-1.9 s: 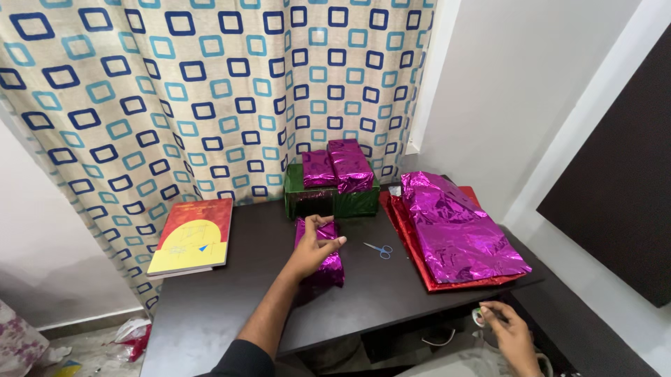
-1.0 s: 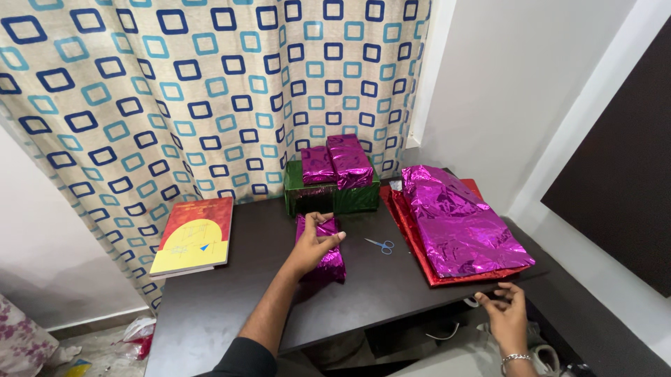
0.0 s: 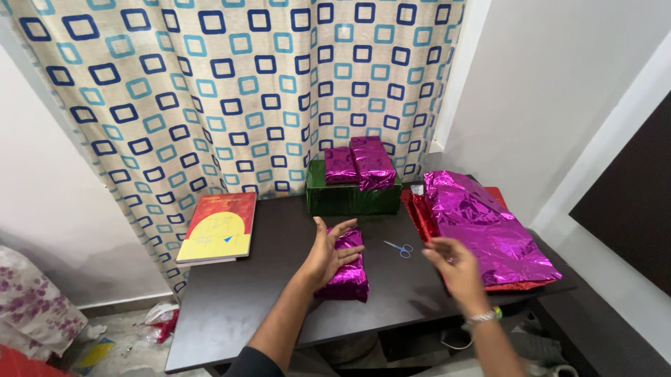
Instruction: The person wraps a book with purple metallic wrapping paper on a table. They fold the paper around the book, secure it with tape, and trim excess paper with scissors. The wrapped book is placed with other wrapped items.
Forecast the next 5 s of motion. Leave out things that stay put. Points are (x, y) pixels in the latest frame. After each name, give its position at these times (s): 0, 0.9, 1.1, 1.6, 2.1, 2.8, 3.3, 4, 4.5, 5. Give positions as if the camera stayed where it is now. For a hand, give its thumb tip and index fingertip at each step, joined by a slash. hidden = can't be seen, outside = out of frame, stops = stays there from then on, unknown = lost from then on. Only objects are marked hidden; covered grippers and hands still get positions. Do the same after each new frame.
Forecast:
left hand: (317, 219)/(353, 221) (324, 225)/(343, 216) (312, 222)/(335, 218) (330, 247)/(322, 245) (336, 270)/(329, 266) (349, 293)/(341, 269) (348, 304)/(342, 269) (350, 301)/(344, 267) (347, 301)/(336, 262) (357, 300)/(339, 260)
right hand: (427, 252)/(430, 241) (369, 230)/(372, 224) (352, 259)/(364, 236) (346, 270)/(357, 241) (346, 268)/(355, 242) (347, 261)/(353, 237) (348, 257)/(347, 246) (346, 263)/(355, 238) (343, 261)/(358, 236) (347, 254)/(363, 233)

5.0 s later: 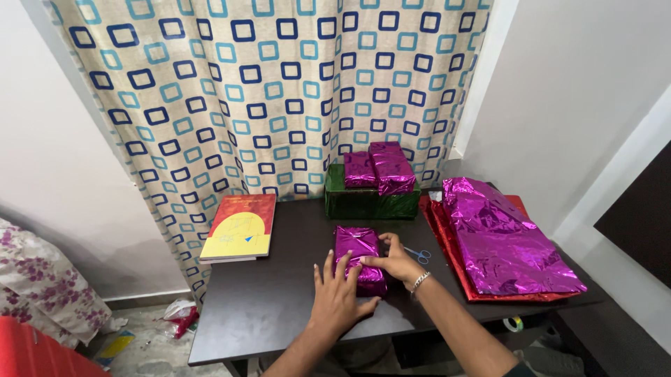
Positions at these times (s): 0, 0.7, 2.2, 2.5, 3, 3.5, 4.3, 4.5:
small box wrapped in purple foil: (360, 259) (358, 254) (337, 264) (336, 268) (339, 268) (323, 231) (302, 208) (303, 206)
left hand: (374, 303)/(357, 263) (385, 288)/(359, 243) (316, 301)/(302, 239) (316, 301)/(302, 244) (318, 301)/(303, 238) (319, 249)/(294, 235) (296, 203)/(284, 195) (320, 235)/(304, 210)
right hand: (364, 257)/(380, 236) (395, 243)/(391, 245) (361, 291)/(376, 239) (375, 298)/(377, 222) (372, 298)/(361, 232) (335, 275)/(365, 218) (330, 279)/(349, 245) (331, 278)/(348, 248)

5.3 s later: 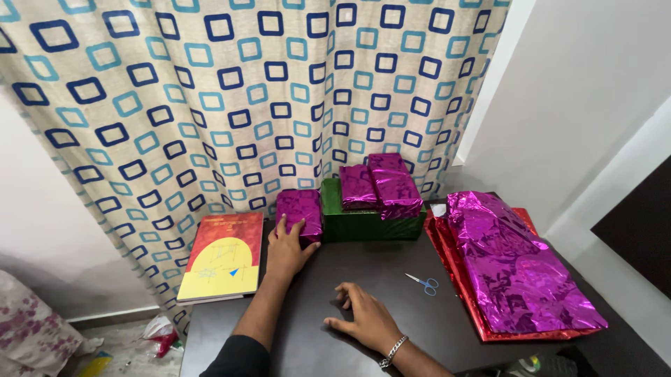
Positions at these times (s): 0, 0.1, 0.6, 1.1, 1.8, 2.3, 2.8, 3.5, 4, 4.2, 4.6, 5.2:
red and yellow book: (223, 256) (223, 256) (223, 256) (223, 256) (223, 256) (224, 251) (219, 253) (225, 240) (326, 300) (345, 300) (349, 306) (363, 303)
left hand: (317, 246)/(302, 219) (318, 249)/(302, 220) (332, 241)/(322, 203) (334, 240)/(324, 206) (267, 242)/(260, 224) (216, 270)/(178, 267) (204, 269)/(182, 273) (194, 261)/(182, 254) (286, 290)/(286, 279) (310, 290)/(299, 276) (349, 314)/(348, 283) (361, 328)/(349, 283)
right hand: (326, 323)/(341, 291) (327, 323)/(341, 290) (369, 266)/(395, 245) (408, 238)/(423, 205) (403, 257)/(410, 249) (400, 284)/(401, 264) (395, 289)/(403, 269) (393, 289)/(403, 276) (409, 278)/(405, 274) (405, 281)/(401, 277) (416, 279)/(417, 269) (422, 282)/(430, 270)

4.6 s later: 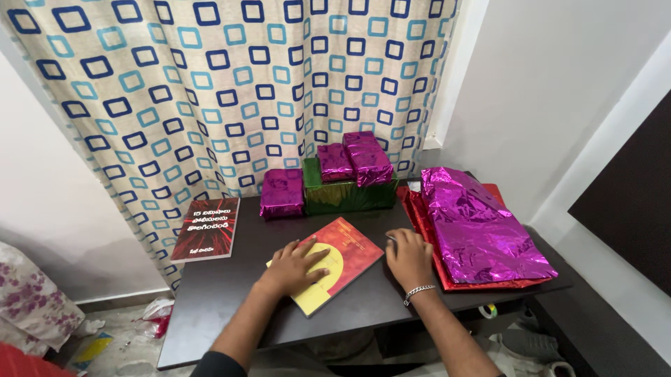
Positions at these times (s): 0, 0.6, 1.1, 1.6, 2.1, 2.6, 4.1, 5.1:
red and yellow book: (327, 264) (340, 262) (342, 262) (338, 262) (338, 262) (333, 264) (342, 267) (340, 273)
small blue scissors: (390, 239) (399, 244) (395, 246) (386, 220) (317, 234) (209, 228) (232, 216) (232, 216)
left hand: (329, 274)/(329, 249) (340, 286)/(330, 250) (334, 288)/(329, 251) (331, 249)/(326, 234) (318, 244)/(315, 235) (218, 225)/(208, 221) (343, 267)/(331, 237) (348, 265)/(341, 246)
right hand: (389, 243)/(391, 234) (396, 248)/(403, 237) (399, 246)/(400, 239) (389, 224)/(389, 220) (331, 234)/(330, 231) (321, 279)/(323, 257) (438, 237)/(458, 235) (435, 243)/(455, 240)

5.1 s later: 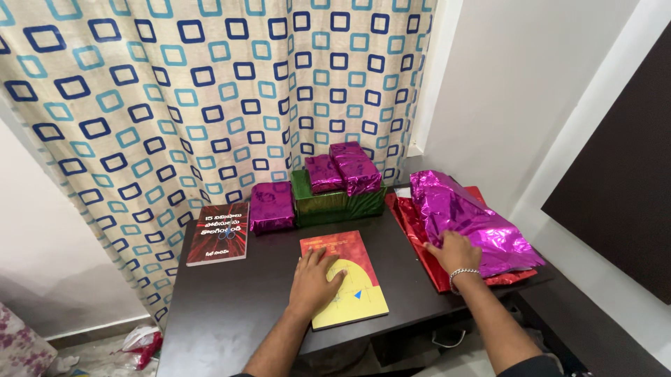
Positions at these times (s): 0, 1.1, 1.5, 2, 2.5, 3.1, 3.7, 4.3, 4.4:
purple foil sheet with silver back: (471, 225) (399, 193) (334, 253) (328, 272) (339, 262) (368, 272) (353, 293) (303, 288) (298, 291)
left hand: (344, 273)/(335, 255) (330, 231)/(331, 217) (276, 247)/(299, 243) (282, 253)/(293, 257) (325, 250)/(334, 252) (302, 251)/(308, 251) (313, 265)/(300, 246) (212, 270)/(204, 262) (204, 275)/(189, 267)
right hand: (425, 246)/(443, 242) (453, 192)/(441, 192) (382, 247)/(379, 249) (365, 256)/(380, 242) (343, 275)/(351, 244) (382, 234)/(384, 233) (378, 230)/(385, 231) (400, 246)/(400, 245) (397, 253)/(399, 247)

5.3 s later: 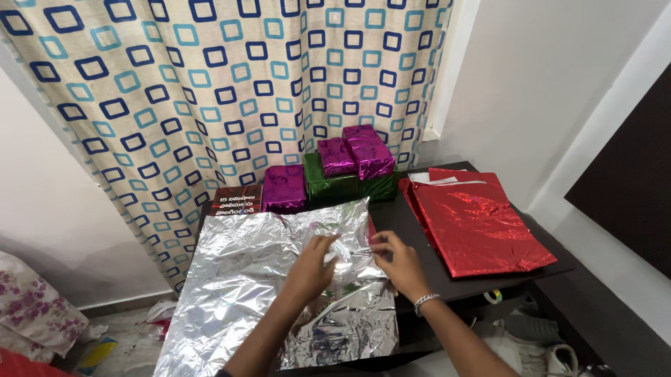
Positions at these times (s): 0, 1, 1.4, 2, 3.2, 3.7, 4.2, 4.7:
left hand: (339, 260)/(340, 237) (354, 263)/(355, 261) (356, 263)/(358, 257) (356, 283)/(359, 265) (366, 273)/(368, 265) (359, 271)/(365, 264) (369, 276)/(358, 260) (366, 282)/(360, 263)
right hand: (372, 256)/(376, 242) (364, 260)/(368, 257) (366, 257)/(366, 258) (370, 255)/(364, 262) (393, 242)/(388, 247) (402, 242)/(397, 246) (517, 258)/(517, 255) (526, 285)/(521, 282)

